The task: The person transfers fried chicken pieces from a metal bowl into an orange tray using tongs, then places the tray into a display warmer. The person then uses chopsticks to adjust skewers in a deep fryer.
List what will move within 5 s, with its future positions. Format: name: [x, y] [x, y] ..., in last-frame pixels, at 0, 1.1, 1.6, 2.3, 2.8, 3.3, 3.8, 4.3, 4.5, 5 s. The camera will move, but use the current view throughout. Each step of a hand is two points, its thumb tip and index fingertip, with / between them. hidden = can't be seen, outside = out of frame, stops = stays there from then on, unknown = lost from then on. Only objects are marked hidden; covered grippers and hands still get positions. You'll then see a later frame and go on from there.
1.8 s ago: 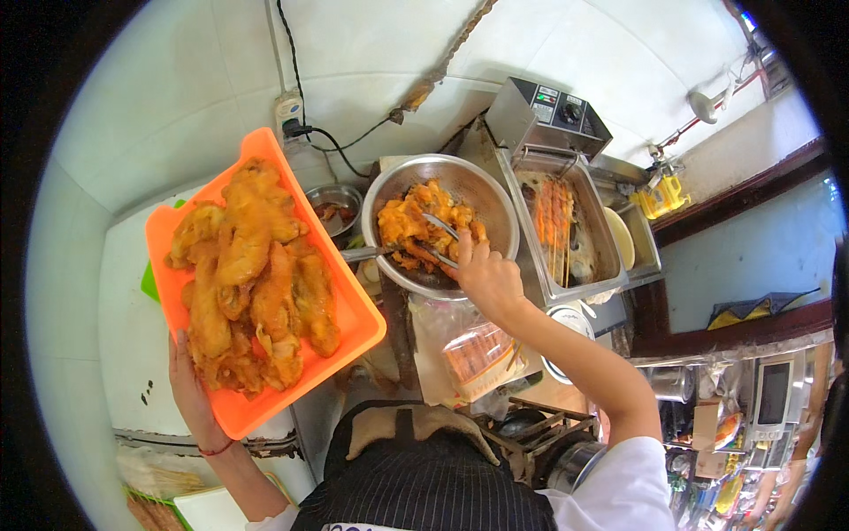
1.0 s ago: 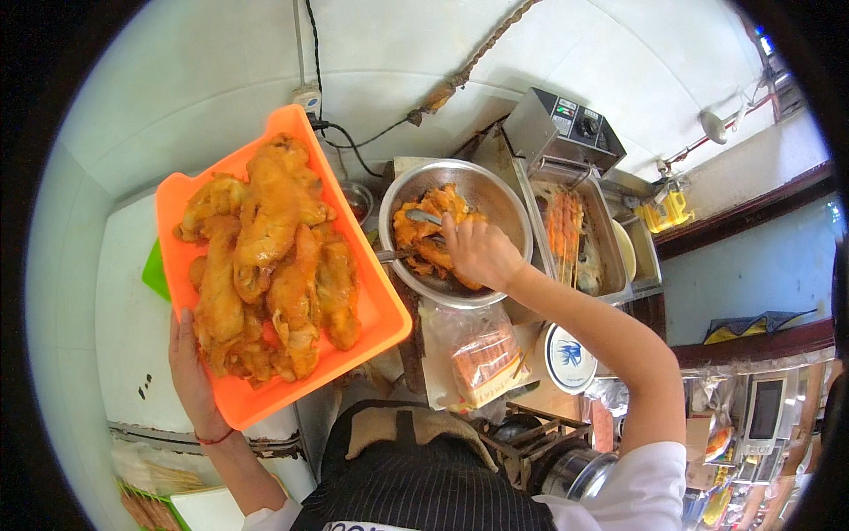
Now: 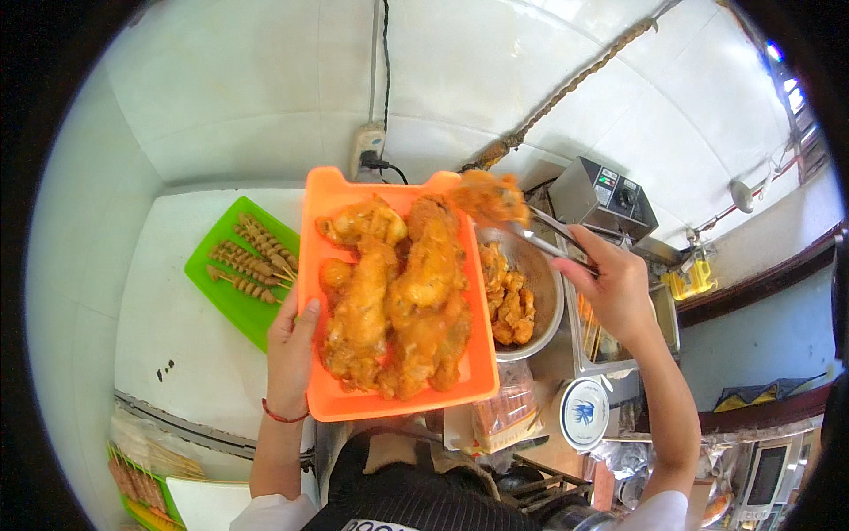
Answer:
orange plastic tray of fried chicken: [395, 295] [389, 307] [345, 297] [372, 282] [370, 279] [375, 283] [373, 294] [337, 297] [333, 300] [351, 295]
metal tongs: [547, 239] [557, 272] [528, 288] [514, 280] [496, 271] [500, 337] [509, 357] [521, 315] [512, 307] [506, 305]
fried chicken piece: [488, 199] [317, 223] stops
large fried chicken piece: hidden [488, 268] [488, 268] [488, 264] [484, 263] [460, 306] [398, 320] stops
left hand: [315, 302]/[314, 273] [301, 318]/[302, 296] [256, 315]/[258, 291] [284, 289]/[286, 269] [285, 291]/[286, 269] [297, 290]/[298, 268] [289, 303]/[292, 282] [253, 317]/[260, 294] [249, 320]/[252, 297] [266, 310]/[269, 287]
right hand: [556, 269]/[577, 233] [572, 294]/[585, 300] [545, 287]/[537, 317] [528, 283]/[522, 310] [511, 281]/[512, 303] [541, 359]/[525, 348] [549, 378]/[540, 369] [538, 313]/[519, 342] [526, 302]/[506, 329] [521, 305]/[508, 327]

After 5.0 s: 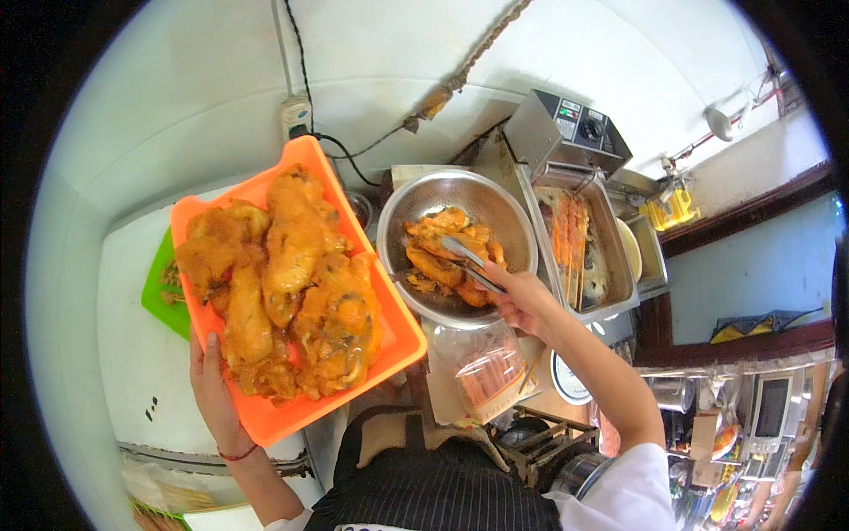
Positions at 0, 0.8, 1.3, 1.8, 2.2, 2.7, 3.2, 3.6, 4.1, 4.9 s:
orange plastic tray of fried chicken: [295, 292] [354, 312] [358, 321] [320, 317] [339, 357] [304, 420] [252, 443] [223, 431] [207, 391] [210, 354]
metal tongs: [472, 264] [480, 249] [454, 255] [510, 248] [481, 241] [479, 246] [491, 232] [497, 235] [518, 231] [473, 233]
fried chicken piece: [442, 232] [417, 183] [178, 435] [178, 435] [178, 435] [178, 435] [178, 435] [178, 435] hidden hidden
left hand: [210, 334]/[211, 305] [270, 346]/[262, 307] [278, 360]/[265, 317] [237, 370]/[230, 336] [267, 415]/[250, 380] [269, 502]/[249, 480] [244, 500]/[227, 484] [211, 478]/[196, 467] [195, 438]/[189, 426] [214, 401]/[221, 396]
right hand: [489, 263]/[478, 289] [494, 285]/[518, 231] [506, 297]/[515, 228] [516, 266]/[533, 253] [500, 260]/[512, 242] [492, 257]/[503, 229] [502, 253]/[521, 232] [508, 253]/[528, 232] [527, 249]/[548, 241] [484, 230]/[481, 259]

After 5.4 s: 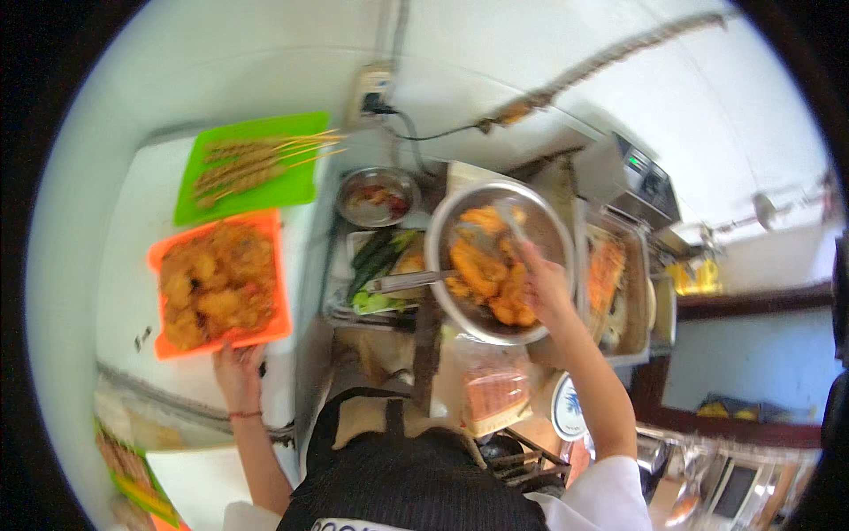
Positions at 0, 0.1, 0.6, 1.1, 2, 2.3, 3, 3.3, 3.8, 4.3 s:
metal tongs: [515, 232] [526, 237] [293, 292] [275, 308] [550, 272] [539, 250] [419, 275] [315, 315] [307, 315] [530, 308]
fried chicken piece: [492, 218] [496, 213] [267, 270] stops
fried chicken piece: hidden hidden [511, 244] [511, 244] [511, 244] [510, 239] [346, 225] [280, 291] [272, 293] [276, 298]
left hand: [226, 337]/[230, 328] [229, 337]/[233, 329] [245, 325]/[249, 314] [247, 324]/[251, 315] [239, 324]/[244, 311] [237, 324]/[243, 312] [244, 326]/[250, 321] [248, 325]/[255, 319] [247, 325]/[255, 323] [240, 326]/[247, 317]
right hand: [528, 242]/[519, 260] [540, 248]/[525, 262] [310, 296]/[293, 319] [292, 318]/[288, 344] [544, 287]/[570, 270] [547, 267]/[567, 250] [446, 324]/[462, 272] [325, 338]/[333, 302] [315, 334]/[325, 295] [525, 343]/[569, 308]

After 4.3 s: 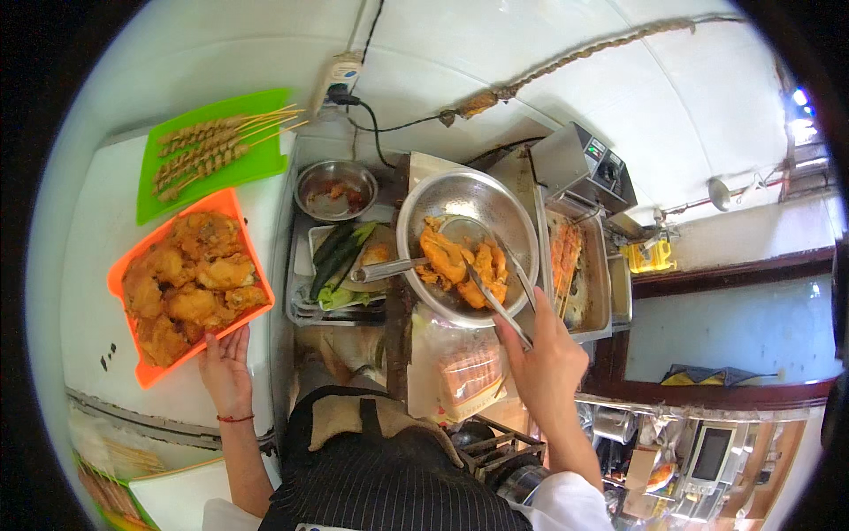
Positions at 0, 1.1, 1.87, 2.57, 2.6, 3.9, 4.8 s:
metal tongs: [504, 289] [468, 250] [498, 225] [507, 196] [488, 195] [530, 309] [509, 268]
long fried chicken piece: [444, 255] [458, 233] [483, 233] [455, 174] [428, 172] [187, 290] [187, 290]
right hand: [502, 323]/[542, 287] [477, 260]/[501, 274] [521, 224]/[532, 229] [537, 233]/[534, 256] [528, 233]/[525, 259] [538, 339]/[562, 327] [517, 264]/[534, 287]

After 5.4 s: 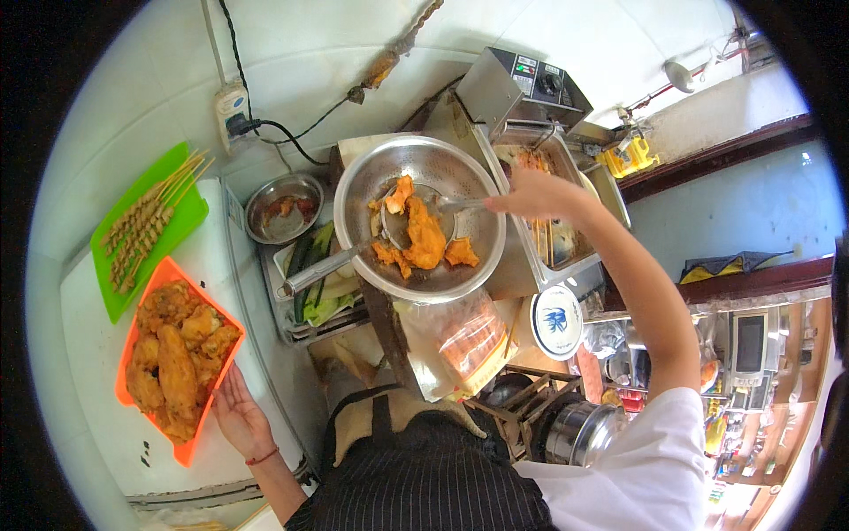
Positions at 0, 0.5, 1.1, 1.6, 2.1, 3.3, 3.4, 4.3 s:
metal tongs: [464, 204] [453, 268] [468, 241] [482, 226] [249, 237] [126, 319] [134, 332] [443, 200]
fried chicken piece: [423, 235] [423, 235] [446, 222] [460, 221] [183, 229] [134, 364] stops
left hand: [213, 387]/[215, 371] [214, 387]/[215, 370] [214, 387]/[214, 372] [222, 386]/[213, 375] [223, 382]/[226, 374] [225, 376]/[227, 367] [228, 374]/[230, 366] [215, 386]/[215, 372]
right hand: [483, 207]/[518, 212] [463, 299]/[487, 279] [481, 261]/[506, 263] [504, 235]/[513, 242] [286, 258]/[283, 209] [137, 324]/[141, 296] [143, 331]/[151, 307] [460, 203]/[480, 225]

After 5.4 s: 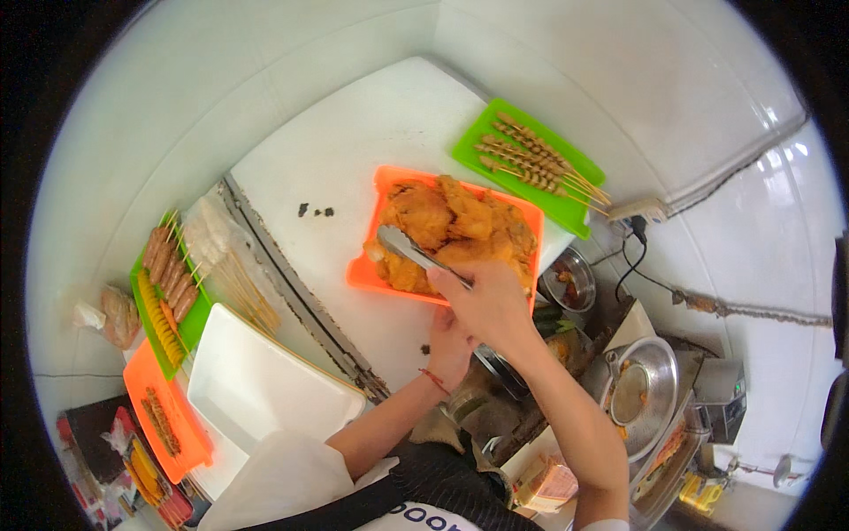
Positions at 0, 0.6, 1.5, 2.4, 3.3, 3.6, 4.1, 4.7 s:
metal tongs: [418, 255] [452, 269] [633, 440] [617, 434] [556, 312] [429, 258] [497, 291] [496, 386]
small fried chicken scrap: [617, 437] [617, 437] [625, 442] [606, 417] [513, 264] [407, 255] stops
left hand: [466, 306]/[465, 296] [468, 308]/[464, 297] [444, 289]/[447, 282] [452, 308]/[456, 314] [447, 347]/[455, 350] [365, 329]/[374, 332] [471, 397]/[471, 386] [478, 437]/[486, 412]
right hand: [438, 276]/[453, 290] [485, 283]/[518, 294] [631, 452]/[641, 462] [621, 442]/[629, 461] [569, 338]/[593, 321] [462, 275]/[471, 266] [495, 332]/[516, 335] [515, 384]/[463, 393]

